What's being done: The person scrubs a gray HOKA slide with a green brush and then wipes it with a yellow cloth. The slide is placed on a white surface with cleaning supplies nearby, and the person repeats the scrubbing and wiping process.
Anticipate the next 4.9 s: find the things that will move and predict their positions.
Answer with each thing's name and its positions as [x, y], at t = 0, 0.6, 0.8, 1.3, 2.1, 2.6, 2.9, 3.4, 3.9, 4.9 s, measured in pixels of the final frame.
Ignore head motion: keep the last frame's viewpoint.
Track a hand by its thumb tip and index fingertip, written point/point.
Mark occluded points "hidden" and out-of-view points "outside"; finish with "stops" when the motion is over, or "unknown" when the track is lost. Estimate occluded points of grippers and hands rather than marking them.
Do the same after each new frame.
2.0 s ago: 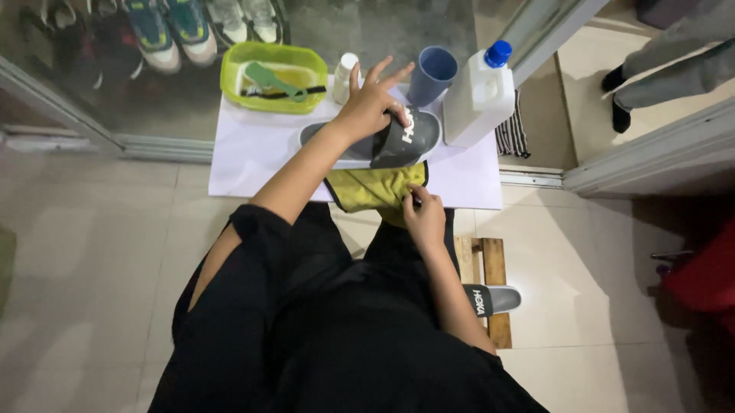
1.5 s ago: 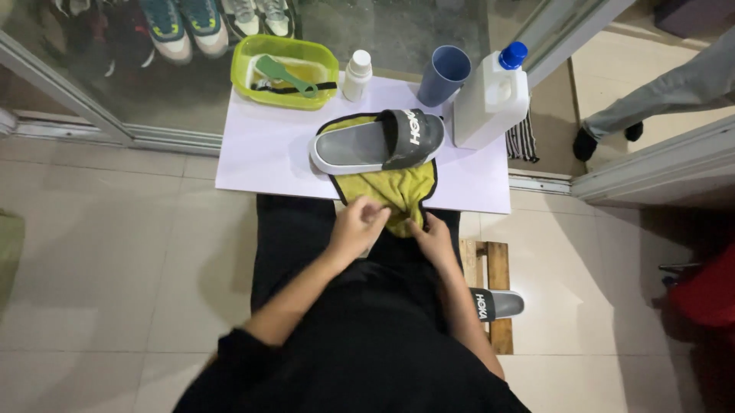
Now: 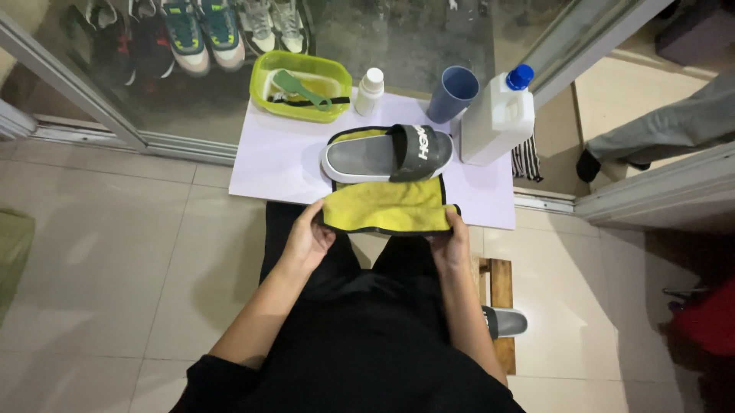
yellow cloth with black trim: [386, 200] [375, 186] [373, 187] [371, 193] [369, 191] [367, 191] [369, 182] [383, 184] [379, 188] [391, 195]
left hand: [322, 196]/[325, 204] [340, 178]/[328, 152] [350, 175]/[325, 149] [352, 186]/[316, 143] [343, 186]/[335, 142] [346, 183]/[332, 144] [346, 181]/[331, 137] [344, 157]/[334, 146] [342, 153]/[332, 142] [372, 163]/[366, 147]
right hand: [449, 207]/[440, 207] [386, 184]/[389, 182] [380, 188]/[382, 175] [376, 187]/[380, 175] [373, 185]/[378, 176] [372, 185]/[377, 174] [375, 178]/[376, 169] [333, 198]/[349, 174] [377, 196]/[383, 193] [416, 198]/[426, 188]

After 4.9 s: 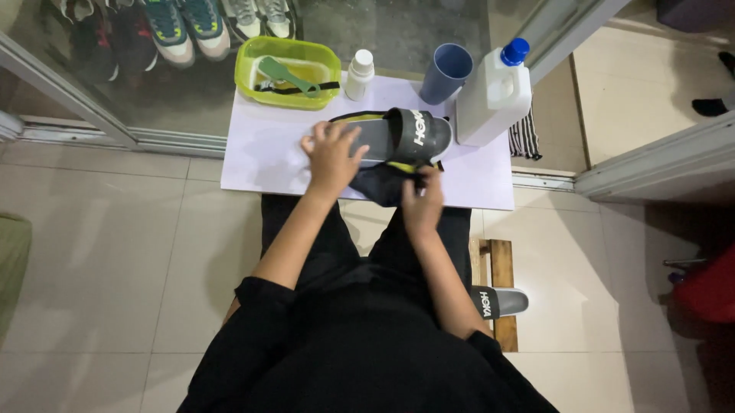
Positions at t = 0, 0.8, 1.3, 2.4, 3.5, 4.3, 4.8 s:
yellow cloth with black trim: [386, 179] [382, 185] [381, 183] [382, 176] [398, 173] [390, 161] [392, 183]
left hand: [365, 147]/[358, 131] [393, 150]/[391, 156] [385, 145]/[394, 138] [381, 135]/[389, 142] [402, 150]/[391, 154] [394, 154]/[392, 142] [409, 154]/[394, 152]
right hand: [411, 181]/[421, 171] [391, 178]/[393, 170] [395, 164]/[394, 152] [402, 159]/[396, 145] [445, 151]/[441, 144] [411, 113]/[402, 107] [409, 186]/[405, 178]

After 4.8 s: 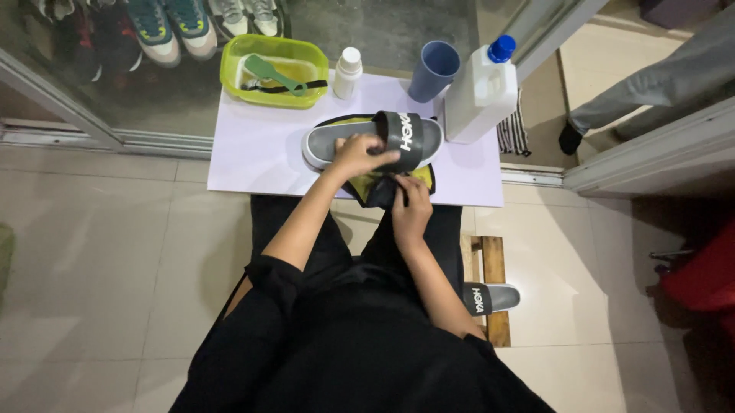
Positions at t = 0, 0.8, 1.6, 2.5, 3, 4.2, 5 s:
yellow cloth with black trim: [384, 184] [396, 176] [406, 173] [389, 185] [397, 174] [391, 180] [384, 186]
left hand: [401, 154]/[385, 152] [396, 162]/[382, 160] [381, 164]/[372, 162] [383, 161]/[376, 152] [381, 163]/[374, 158] [383, 159]/[374, 146] [385, 145]/[378, 144]
right hand: [401, 186]/[397, 178] [440, 160]/[441, 153] [454, 158]/[459, 152] [412, 180]/[411, 181] [438, 159]/[439, 154] [423, 181]/[426, 181] [402, 206]/[400, 188]

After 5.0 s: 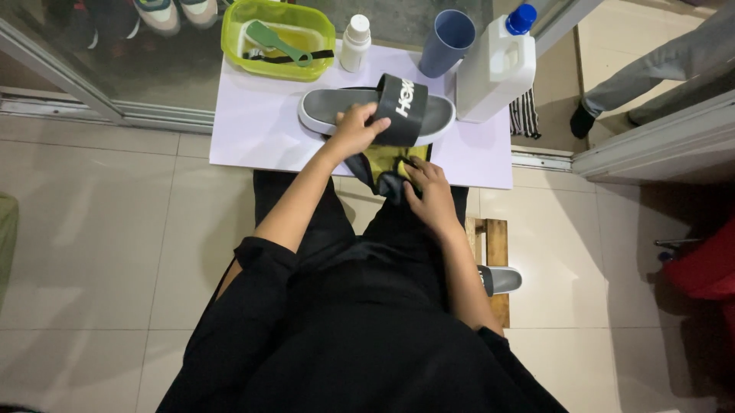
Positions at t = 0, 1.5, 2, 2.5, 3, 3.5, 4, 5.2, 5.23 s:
gray HOKA slide: [378, 114] [357, 129] [356, 123] [384, 89] [381, 114] [370, 117] [360, 113] [299, 115] [299, 115]
yellow cloth with black trim: [388, 164] [399, 113] [403, 109] [405, 141] [411, 112] [401, 119] [399, 132] [386, 137] [386, 135]
left hand: [389, 121]/[383, 120] [410, 162]/[415, 167] [415, 157]/[411, 160] [384, 142]/[381, 119] [386, 167]/[381, 154] [383, 164]/[378, 157] [370, 156]/[367, 150] [319, 172]/[308, 163] [320, 174]/[307, 163]
right hand: [406, 184]/[404, 166] [434, 145]/[435, 139] [434, 145]/[432, 138] [439, 145]/[437, 137] [445, 146]/[443, 138] [404, 182]/[391, 179] [420, 152]/[420, 142] [395, 124]/[410, 114] [397, 126]/[412, 111]

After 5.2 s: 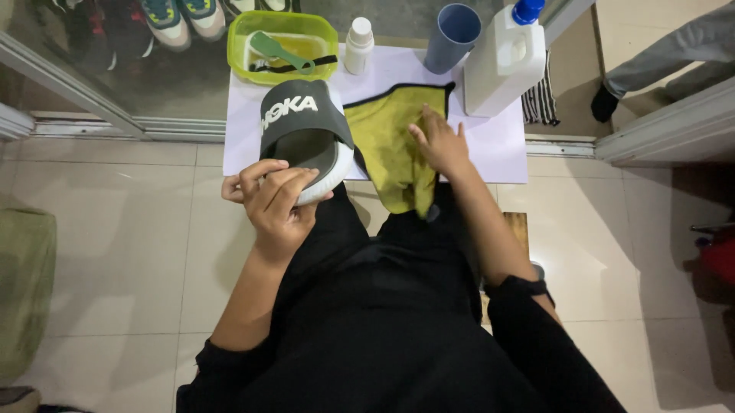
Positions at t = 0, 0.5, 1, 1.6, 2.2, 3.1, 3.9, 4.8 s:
gray HOKA slide: [305, 132] [305, 136] [368, 137] [386, 136] [396, 137] [412, 138] [410, 136] [446, 114]
yellow cloth with black trim: [395, 141] [402, 133] [397, 116] [352, 128] [352, 128] [363, 132] [362, 134] [377, 138]
left hand: [328, 189]/[316, 178] [332, 191]/[316, 177] [380, 195]/[382, 190] [397, 182]/[388, 167] [320, 166]/[305, 140] [351, 166]/[345, 191] [332, 166]/[320, 162] [340, 166]/[333, 118]
right hand: [407, 129]/[423, 111] [328, 169]/[335, 135] [401, 161]/[410, 127] [416, 169]/[423, 131] [409, 169]/[416, 159] [407, 168]/[408, 173] [414, 167]/[412, 177] [443, 153]/[483, 136]

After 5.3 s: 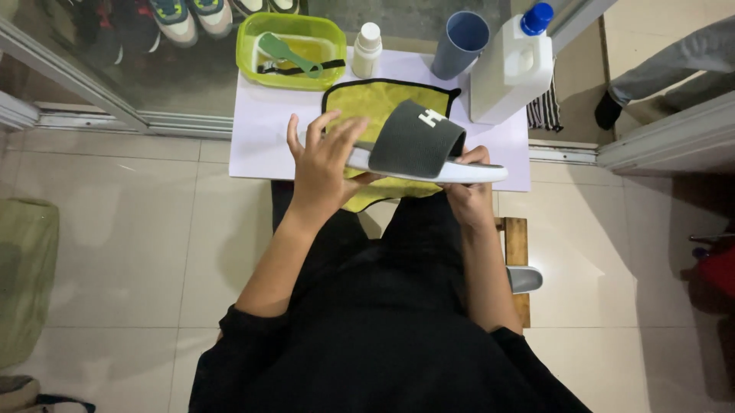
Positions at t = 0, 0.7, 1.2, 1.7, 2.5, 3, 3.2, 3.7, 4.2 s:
gray HOKA slide: [411, 155] [386, 128] [376, 133] [376, 131] [377, 128] [379, 127] [378, 129] [379, 126] [371, 126]
left hand: [388, 175]/[368, 121] [364, 144]/[361, 133] [364, 147]/[345, 123] [367, 144]/[356, 122] [373, 140]/[359, 119] [372, 141]/[362, 119] [373, 143]/[360, 123] [375, 148]/[365, 128] [379, 146]/[362, 126]
right hand: [436, 178]/[463, 168] [413, 129]/[415, 107] [411, 161]/[410, 137] [411, 156]/[415, 128] [410, 152]/[422, 126] [412, 152]/[426, 124] [409, 150]/[424, 127] [462, 128]/[479, 93] [337, 53]/[320, 54]

